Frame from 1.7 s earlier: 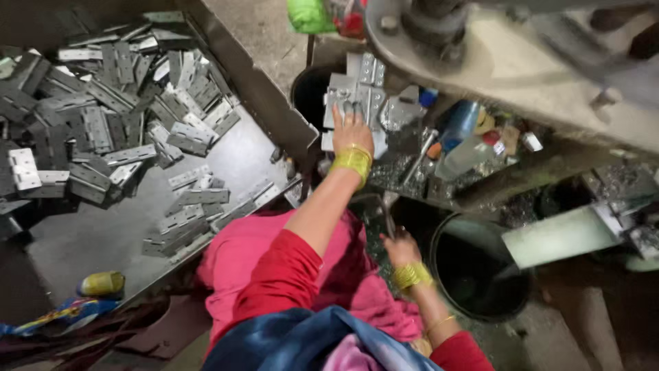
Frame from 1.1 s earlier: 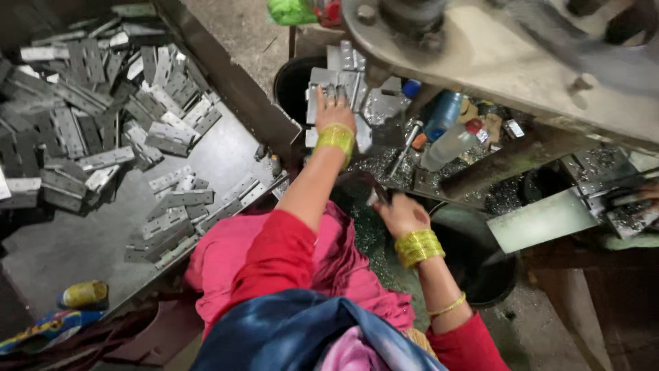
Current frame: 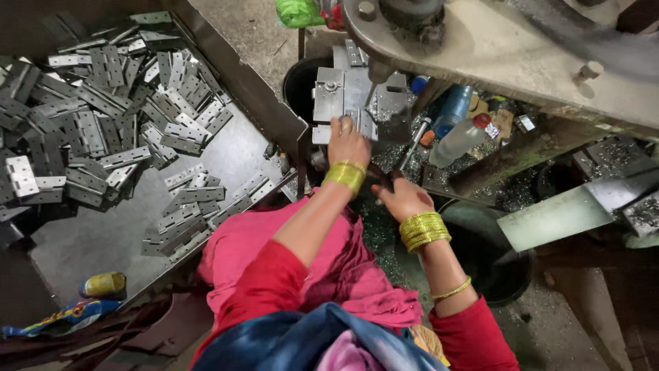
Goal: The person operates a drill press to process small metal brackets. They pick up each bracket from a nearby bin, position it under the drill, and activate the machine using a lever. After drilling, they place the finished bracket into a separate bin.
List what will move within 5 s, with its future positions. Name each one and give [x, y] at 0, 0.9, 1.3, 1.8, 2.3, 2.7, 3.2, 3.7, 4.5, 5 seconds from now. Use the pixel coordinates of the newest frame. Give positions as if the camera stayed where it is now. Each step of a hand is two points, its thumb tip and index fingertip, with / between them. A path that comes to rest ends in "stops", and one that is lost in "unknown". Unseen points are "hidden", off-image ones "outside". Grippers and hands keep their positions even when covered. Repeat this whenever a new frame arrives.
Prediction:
bent metal drill lever with pipe handle: [381, 177] [368, 215] [368, 221] [374, 214] [360, 212] [360, 183] [360, 183] [360, 183] [360, 183] [355, 187]
steel hinge bracket: [357, 123] [332, 108] [332, 102] [341, 95] stops
steel hinge bracket: hidden hidden hidden hidden [226, 191] [217, 182] [288, 210] [301, 199] [318, 183] [328, 136]
left hand: [361, 146]/[352, 143] [339, 133]/[336, 132] [342, 133]/[339, 121] [322, 129]/[321, 113] [213, 209]/[213, 202] [211, 179]/[209, 172] [275, 206]/[282, 191] [300, 203]/[304, 196] [303, 176]/[307, 175] [335, 157]/[323, 130]
right hand: [371, 192]/[388, 187] [361, 226]/[375, 222] [361, 231]/[374, 224] [364, 234]/[375, 228] [358, 228]/[377, 225] [261, 222]/[264, 199] [292, 227]/[284, 216] [306, 211]/[303, 208] [330, 193]/[328, 172] [355, 200]/[356, 208]

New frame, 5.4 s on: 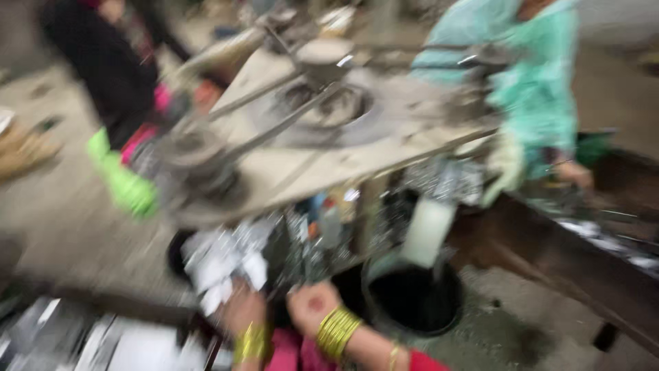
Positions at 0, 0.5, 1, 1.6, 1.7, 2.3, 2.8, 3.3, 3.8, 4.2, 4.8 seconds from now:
bent metal drill lever with pipe handle: [295, 292] [299, 290] [313, 301] [320, 318] [321, 317] [309, 308] [305, 300] [320, 319] [289, 289] [284, 283] [282, 283]
steel hinge bracket: [245, 273] [245, 256] [246, 260] [243, 259] [241, 260] [236, 259] [228, 248] [224, 242] [220, 246] [229, 253] [244, 261]
left hand: [255, 290]/[245, 281] [260, 266]/[252, 268] [261, 276]/[250, 276] [259, 273]/[243, 270] [256, 280]/[249, 277] [252, 276]/[241, 271] [241, 264]/[233, 260] [238, 258]/[230, 250] [239, 271]/[231, 262] [248, 280]/[239, 275] [254, 272]/[251, 273]
right hand: [304, 293]/[309, 302] [315, 301]/[322, 301] [320, 319]/[332, 309] [320, 327]/[336, 321] [320, 330]/[341, 322] [316, 323]/[329, 315] [317, 322]/[333, 316] [323, 329]/[334, 315] [294, 293]/[301, 275] [285, 286]/[289, 276] [280, 285]/[287, 274]

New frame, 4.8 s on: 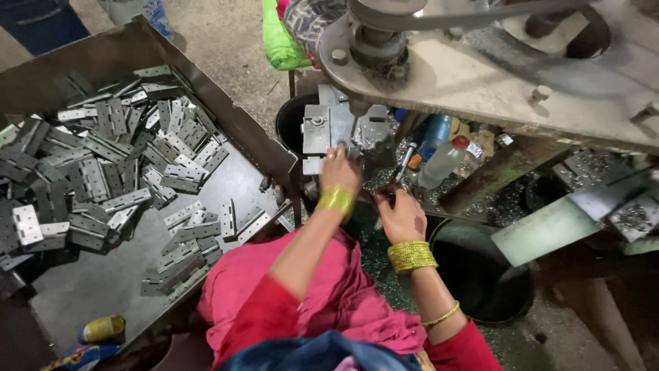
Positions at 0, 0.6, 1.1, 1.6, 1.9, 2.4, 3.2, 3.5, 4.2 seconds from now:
bent metal drill lever with pipe handle: [375, 194] [380, 237] [380, 219] [379, 216] [383, 224] [385, 225] [376, 186] [388, 189] [379, 195]
steel hinge bracket: [348, 155] [341, 152] [344, 148] [343, 140] [342, 133] [341, 122] stops
steel hinge bracket: [228, 221] [228, 221] [228, 221] [228, 221] [228, 221] [228, 221] [224, 205] [291, 209] [347, 160]
left hand: [351, 169]/[347, 168] [351, 170]/[342, 159] [352, 167]/[344, 163] [355, 163]/[346, 160] [352, 152]/[346, 153] [355, 148]/[345, 138] [238, 201]/[235, 197] [297, 217]/[291, 205] [361, 183]/[355, 178]
right hand: [375, 196]/[384, 190] [377, 248]/[387, 245] [378, 238]/[391, 236] [380, 242]/[394, 243] [379, 244]/[391, 243] [389, 245]/[402, 245] [380, 177]/[392, 174] [306, 221]/[313, 201] [384, 196]/[391, 201]

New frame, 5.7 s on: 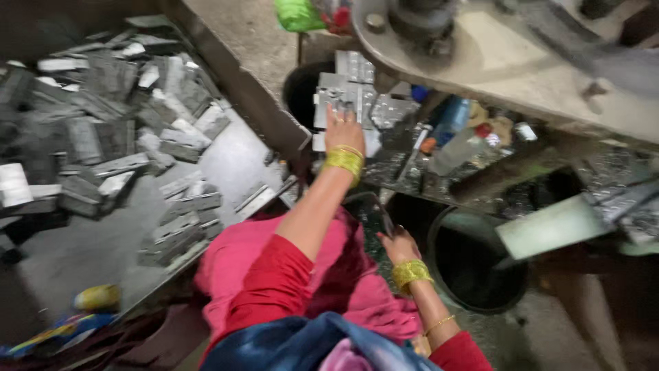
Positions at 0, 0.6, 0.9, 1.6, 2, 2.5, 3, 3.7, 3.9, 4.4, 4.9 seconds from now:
bent metal drill lever with pipe handle: [384, 217] [382, 220] [386, 189] [387, 182] [381, 199] [382, 222] [384, 219] [392, 198] [392, 211] [386, 183] [386, 182]
steel hinge bracket: [355, 103] [353, 93] [354, 106] [366, 132] [359, 126] [356, 116] [351, 106] [352, 95] [344, 102] [354, 91] [354, 91]
steel hinge bracket: [254, 201] [254, 201] [254, 201] [254, 201] [254, 201] [254, 201] [254, 201] [254, 201] [254, 201] [262, 192] [286, 176]
left hand: [360, 134]/[355, 122] [357, 117]/[353, 104] [350, 137]/[348, 123] [363, 142]/[358, 129] [364, 147]/[356, 149] [364, 139]/[355, 132] [357, 134]/[355, 123] [371, 121]/[359, 105] [360, 123]/[352, 108] [261, 201]/[250, 173] [278, 182]/[282, 173]
right hand: [378, 228]/[393, 227] [378, 232]/[387, 229] [390, 194]/[415, 179] [390, 184]/[406, 175] [380, 215]/[397, 208] [380, 228]/[392, 227] [378, 230]/[394, 225] [389, 214]/[405, 216] [381, 224]/[399, 223] [400, 170]/[415, 163] [397, 178]/[412, 171]

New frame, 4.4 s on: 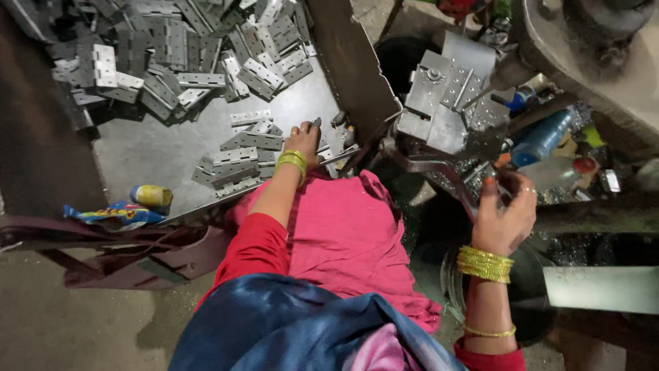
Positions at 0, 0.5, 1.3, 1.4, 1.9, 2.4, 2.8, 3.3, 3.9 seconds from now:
bent metal drill lever with pipe handle: [458, 185] [457, 184] [439, 193] [431, 214] [428, 214] [430, 213] [429, 211] [435, 198] [426, 218]
steel hinge bracket: [320, 151] [353, 143] [444, 111] [446, 113] [447, 117] [445, 118] [447, 104] [452, 93] [453, 90]
left hand: [314, 159]/[313, 128] [340, 146]/[346, 138] [438, 130]/[430, 119] [435, 136]/[429, 124] [437, 142]/[429, 134] [440, 140]/[434, 130] [440, 135]/[435, 125] [440, 120]/[436, 115] [443, 118]/[441, 110]
right hand: [486, 178]/[503, 175] [474, 184]/[492, 182] [435, 207]/[451, 206] [424, 222]/[440, 221] [421, 220]/[436, 224] [424, 219]/[433, 227] [425, 219]/[432, 223] [424, 222]/[433, 227] [421, 227]/[433, 232]

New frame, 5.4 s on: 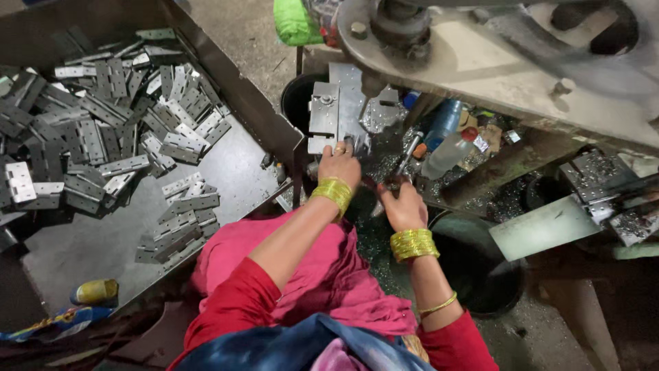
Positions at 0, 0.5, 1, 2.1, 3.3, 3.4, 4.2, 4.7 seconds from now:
bent metal drill lever with pipe handle: [376, 185] [376, 188] [379, 203] [387, 225] [385, 168] [385, 168] [380, 187] [381, 224]
steel hinge bracket: [348, 147] [351, 127] [351, 121] [354, 104] stops
steel hinge bracket: hidden hidden hidden hidden [308, 200] [322, 207] [353, 133] [356, 130]
left hand: [353, 167]/[347, 164] [363, 143]/[349, 133] [357, 143]/[350, 137] [363, 132]/[353, 115] [303, 202]/[296, 186] [314, 207]/[311, 196] [353, 143]/[353, 134] [363, 151]/[354, 146]
right hand: [382, 185]/[394, 178] [381, 200]/[395, 198] [379, 227]/[392, 226] [376, 234]/[388, 237] [319, 223]/[317, 197] [324, 225]/[325, 207] [391, 202]/[395, 201] [376, 233]/[388, 232]

